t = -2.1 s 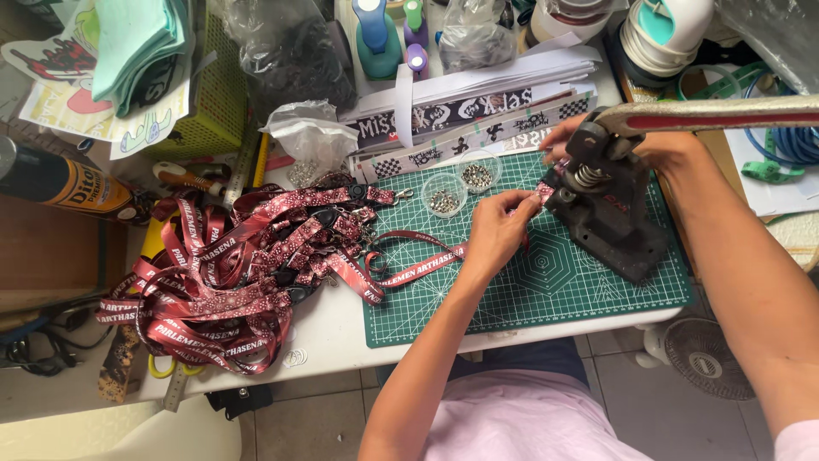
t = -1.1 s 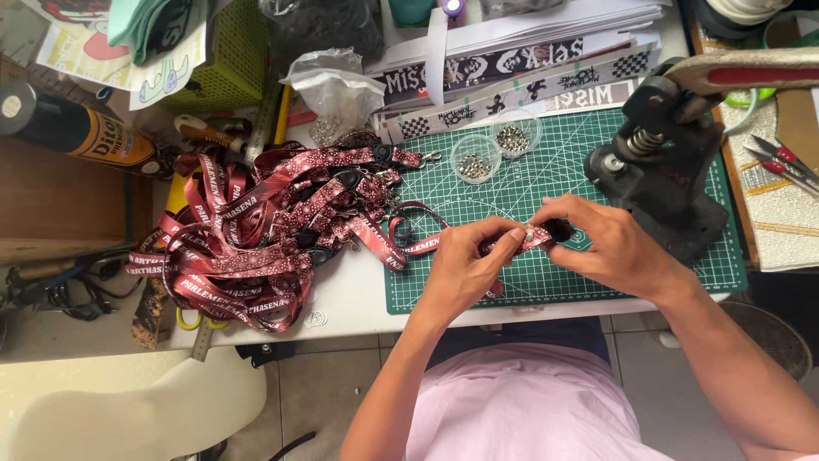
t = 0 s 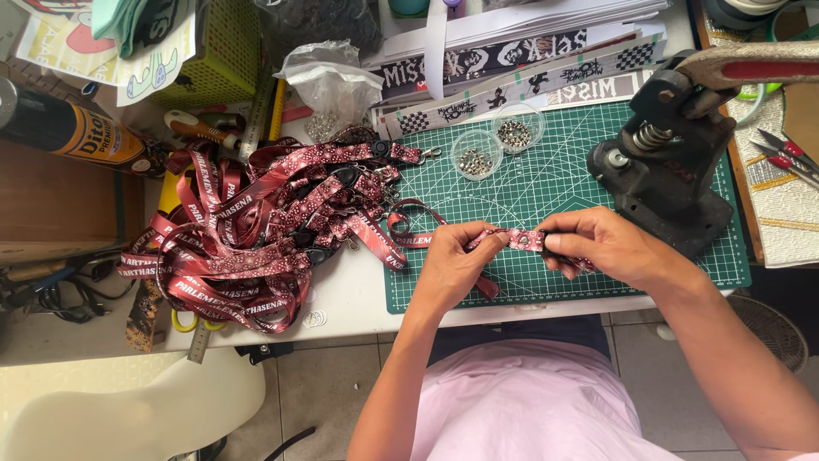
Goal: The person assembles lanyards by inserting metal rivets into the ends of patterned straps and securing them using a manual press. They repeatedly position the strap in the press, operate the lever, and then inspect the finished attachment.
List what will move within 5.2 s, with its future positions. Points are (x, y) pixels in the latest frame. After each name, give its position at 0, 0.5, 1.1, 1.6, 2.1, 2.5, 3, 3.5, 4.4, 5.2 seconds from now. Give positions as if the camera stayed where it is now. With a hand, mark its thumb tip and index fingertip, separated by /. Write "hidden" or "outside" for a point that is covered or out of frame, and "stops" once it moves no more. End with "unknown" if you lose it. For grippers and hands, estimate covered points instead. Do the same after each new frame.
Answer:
maroon patterned lanyard with black buckle: (505, 238) (484, 233) (479, 234) (481, 236) (483, 235) (484, 237) (475, 238) (435, 243) (383, 230) (410, 262)
left hand: (506, 234)/(511, 247) (469, 228)/(473, 237) (464, 232)/(470, 242) (468, 235)/(472, 242) (469, 234)/(476, 240) (470, 238)/(475, 248) (461, 241)/(469, 245) (353, 249)/(336, 257) (220, 243)/(202, 243) (285, 270)/(267, 259)
right hand: (548, 238)/(529, 247) (560, 231)/(538, 230) (572, 233)/(552, 224) (575, 232)/(555, 223) (574, 229)/(557, 223) (575, 229)/(557, 222) (576, 232)/(558, 218) (585, 225)/(570, 213) (550, 219)/(541, 209) (560, 246)/(552, 232)

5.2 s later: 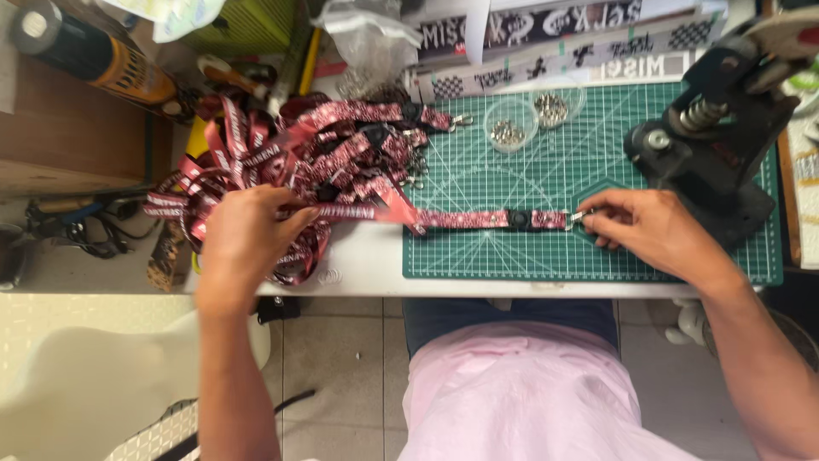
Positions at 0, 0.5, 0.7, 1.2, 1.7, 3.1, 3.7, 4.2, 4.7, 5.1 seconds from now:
maroon patterned lanyard with black buckle: (435, 219) (496, 216) (498, 216) (501, 216) (512, 228) (440, 145) (486, 118) (501, 117) (483, 116) (472, 120)
left hand: (311, 213)/(293, 199) (506, 230)/(499, 196) (509, 228)/(502, 203) (509, 227)/(505, 201) (523, 235)/(522, 219) (441, 86)/(392, 104) (543, 29)/(477, 61) (563, 13)/(484, 58) (518, 10)/(463, 63) (487, 20)/(442, 70)
right hand: (589, 219)/(581, 205) (535, 235)/(535, 203) (533, 234)/(537, 206) (534, 233)/(537, 207) (537, 242)/(544, 222) (493, 227)/(488, 222) (487, 188)/(479, 152) (532, 151)/(510, 111) (520, 184)/(490, 176) (528, 178)/(497, 170)

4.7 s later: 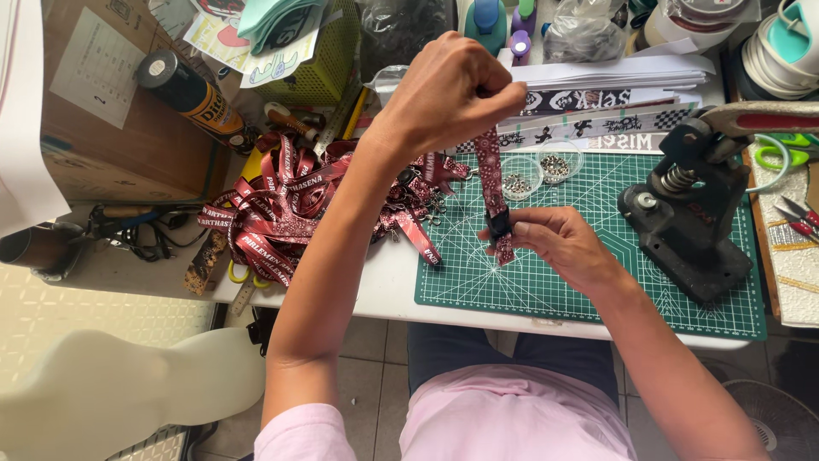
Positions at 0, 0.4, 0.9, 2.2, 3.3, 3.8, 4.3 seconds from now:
maroon patterned lanyard with black buckle: (489, 166) (480, 170) (475, 173) (479, 182) (472, 200) (477, 202) (480, 228)
left hand: (516, 89)/(474, 123) (494, 95)/(458, 128) (489, 93)/(464, 121) (483, 115)/(448, 145) (450, 153)/(422, 180) (458, 182)/(434, 192) (460, 234)/(450, 223)
right hand: (518, 227)/(493, 220) (526, 224)/(500, 217) (526, 231)/(502, 223) (531, 247)/(517, 233) (534, 255)/(527, 226) (540, 248)/(536, 222) (558, 239)/(553, 225)

